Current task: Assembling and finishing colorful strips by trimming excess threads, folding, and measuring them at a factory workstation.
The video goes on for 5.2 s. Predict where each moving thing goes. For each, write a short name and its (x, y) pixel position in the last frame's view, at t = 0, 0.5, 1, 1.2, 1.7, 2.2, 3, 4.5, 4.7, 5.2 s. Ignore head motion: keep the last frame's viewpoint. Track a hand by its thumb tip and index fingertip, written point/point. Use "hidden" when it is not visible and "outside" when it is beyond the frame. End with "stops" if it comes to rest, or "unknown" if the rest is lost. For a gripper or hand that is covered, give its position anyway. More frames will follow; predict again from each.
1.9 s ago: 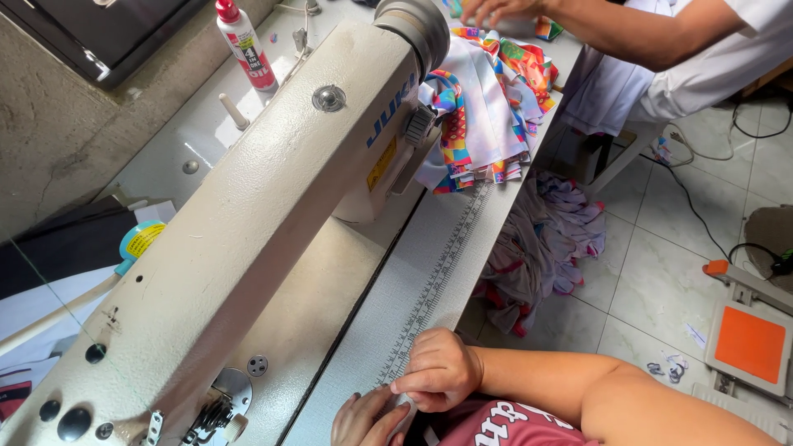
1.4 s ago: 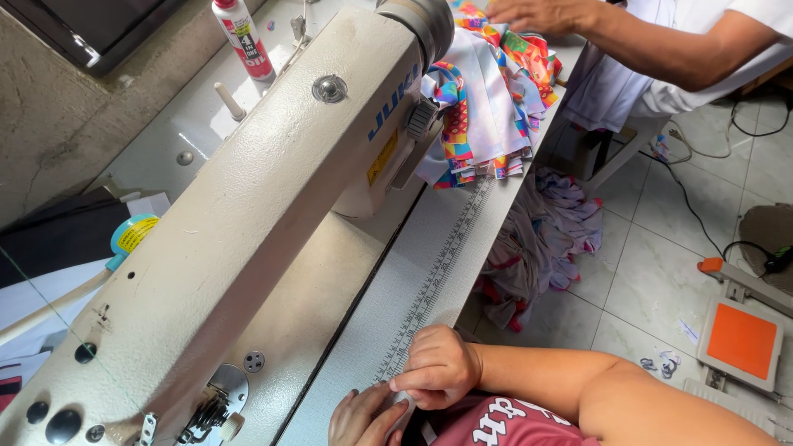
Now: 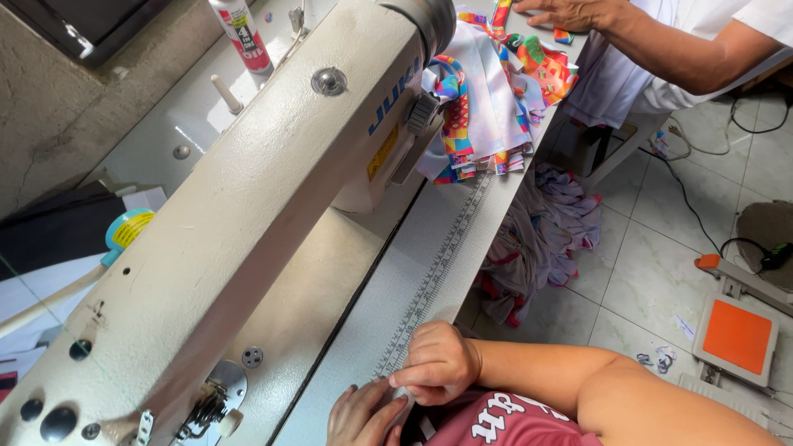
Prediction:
left hand: (400, 423)/(403, 399) (395, 429)/(404, 404) (402, 437)/(409, 414) (402, 437)/(409, 412) (401, 442)/(410, 420) outside outside outside outside outside
right hand: (409, 386)/(390, 379) (463, 185)/(458, 186) (462, 77)/(467, 85) (468, 83)/(473, 90) (491, 299)/(491, 292) outside outside outside outside outside

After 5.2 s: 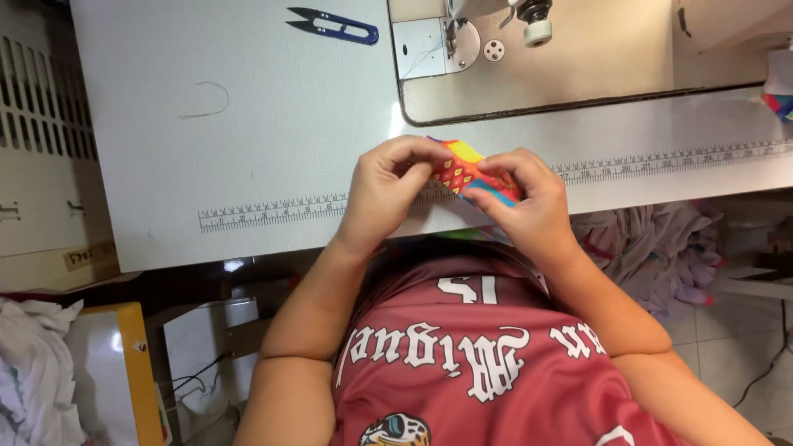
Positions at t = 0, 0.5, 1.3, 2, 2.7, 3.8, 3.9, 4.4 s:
colorful printed fabric strip with white backing: (473, 180) (479, 196) (462, 185) (454, 200) (482, 163) (474, 138) (473, 137) (528, 158)
left hand: (443, 154)/(453, 146) (438, 156)/(435, 149) (453, 141)/(444, 155) (465, 155)/(456, 105) (482, 40)/outside (467, 33)/(472, 18) (464, 36)/(468, 19) (592, 36)/outside
right hand: (462, 188)/(478, 162) (476, 181)/(483, 179) (473, 198)/(470, 169) (454, 210)/(449, 166) (526, 165)/(505, 144) (466, 141)/(484, 109) (468, 139)/(483, 100) (522, 165)/(513, 170)

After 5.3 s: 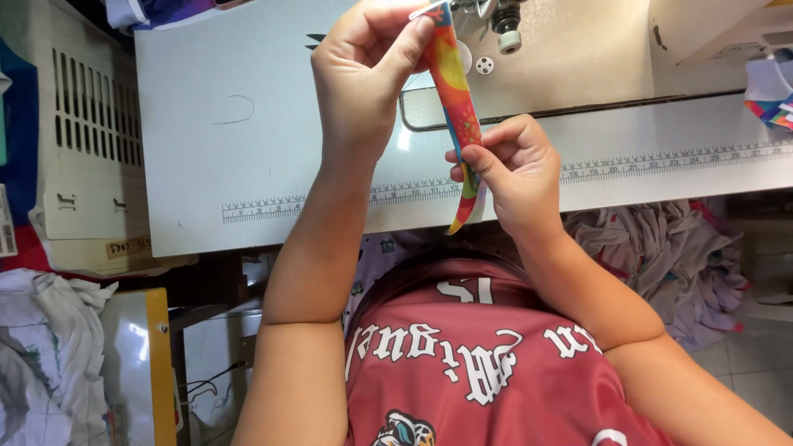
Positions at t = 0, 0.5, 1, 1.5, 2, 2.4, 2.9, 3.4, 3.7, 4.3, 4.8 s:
colorful printed fabric strip with white backing: (465, 130) (455, 133) (458, 143) (454, 140) (452, 139) stops
left hand: (426, 23)/(428, 13) (424, 46)/(422, 38) (443, 70)/(440, 58) (437, 74)/(434, 73) (442, 91)/(439, 66) (444, 96)/(442, 74) (442, 99)/(443, 68) (441, 95)/(442, 65) (440, 92)/(442, 63) (441, 90)/(437, 64) (439, 87)/(435, 59)
right hand: (467, 150)/(488, 143) (453, 148)/(468, 101) (461, 160)/(456, 126) (456, 157)/(452, 126) (458, 149)/(452, 122) (453, 152)/(451, 123) (453, 151)/(450, 124) (453, 152)/(451, 119) (451, 150)/(449, 118) (452, 148)/(448, 114) (450, 141)/(447, 108)

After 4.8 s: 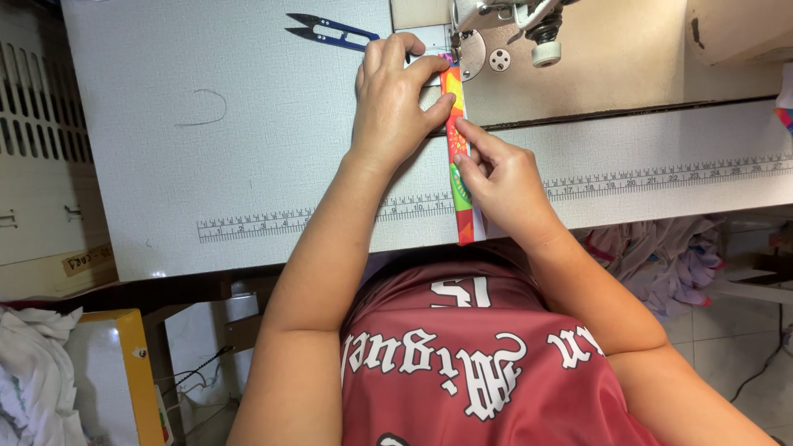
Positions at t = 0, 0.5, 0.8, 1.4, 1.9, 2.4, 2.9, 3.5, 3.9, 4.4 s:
left hand: (450, 95)/(447, 63) (451, 92)/(446, 59) (450, 91)/(447, 58) (452, 92)/(447, 57) (451, 92)/(446, 57) (452, 91)/(447, 59) (442, 110)/(439, 79) (463, 198)/(448, 174) (471, 204)/(451, 177) (480, 208)/(453, 184)
right hand: (461, 159)/(457, 120) (463, 154)/(459, 117) (462, 156)/(459, 118) (465, 153)/(460, 116) (465, 153)/(462, 116) (465, 153)/(462, 116) (467, 169)/(476, 117) (482, 174)/(494, 128) (484, 176)/(493, 129) (472, 186)/(483, 135)

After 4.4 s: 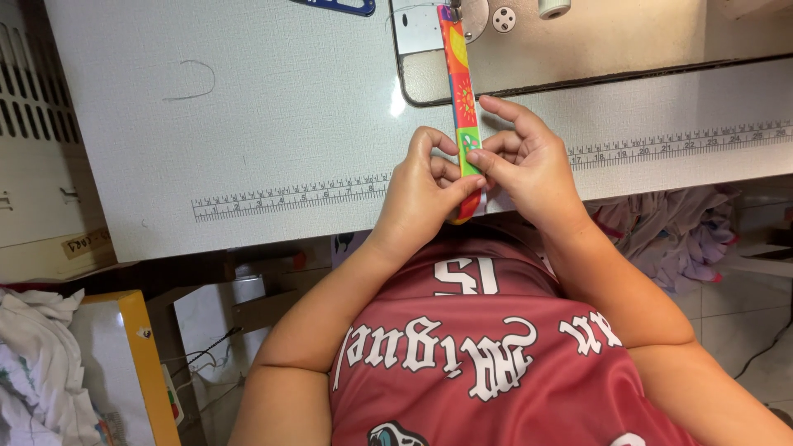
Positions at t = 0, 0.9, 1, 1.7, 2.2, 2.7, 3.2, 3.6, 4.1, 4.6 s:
colorful printed fabric strip with white backing: (466, 121) (468, 127) (470, 129) (467, 146) (466, 147) (460, 150) stops
left hand: (481, 178)/(453, 154) (481, 174)/(455, 153) (480, 174)/(459, 150) (471, 211)/(459, 154) (477, 226)/(437, 174) (457, 243)/(444, 239) (462, 246)/(450, 248) (464, 251)/(463, 250) (441, 244)/(440, 219) (455, 246)/(458, 241)
right hand: (472, 156)/(484, 100) (476, 212)/(496, 151) (475, 215)/(496, 153) (491, 228)/(500, 169) (488, 233)/(500, 171) (478, 236)/(489, 176) (463, 236)/(474, 183) (469, 239)/(483, 181) (475, 239)/(486, 186) (476, 236)/(480, 204)

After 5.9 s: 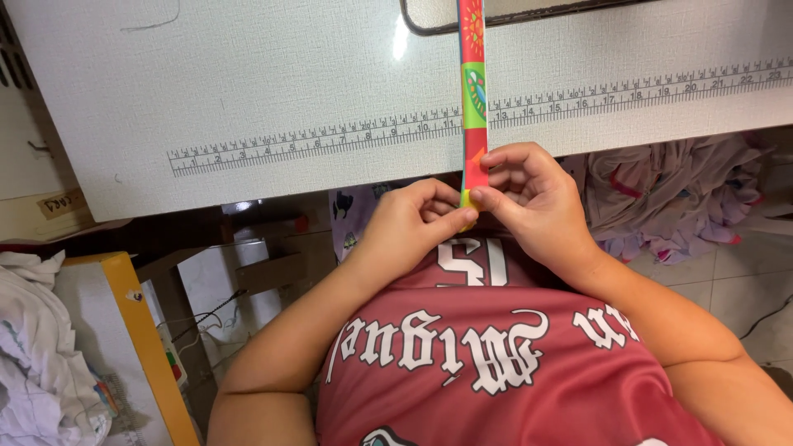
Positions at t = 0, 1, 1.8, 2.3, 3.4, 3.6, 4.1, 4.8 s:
colorful printed fabric strip with white backing: (475, 97) (479, 103) (474, 66) (479, 53) (483, 56) (482, 57) (480, 54) (484, 48)
left hand: (472, 212)/(463, 205) (453, 90)/(478, 46) (447, 87)/(473, 41) outside outside (454, 6)/outside (454, 25)/outside (469, 41)/(489, 17)
right hand: (477, 186)/(486, 156) (486, 191)/(484, 144) (471, 97)/(475, 70) (483, 94)/(479, 67) (487, 104)/(489, 81) (487, 105)/(485, 83) (478, 97)/(492, 69) (489, 79)/(500, 87)

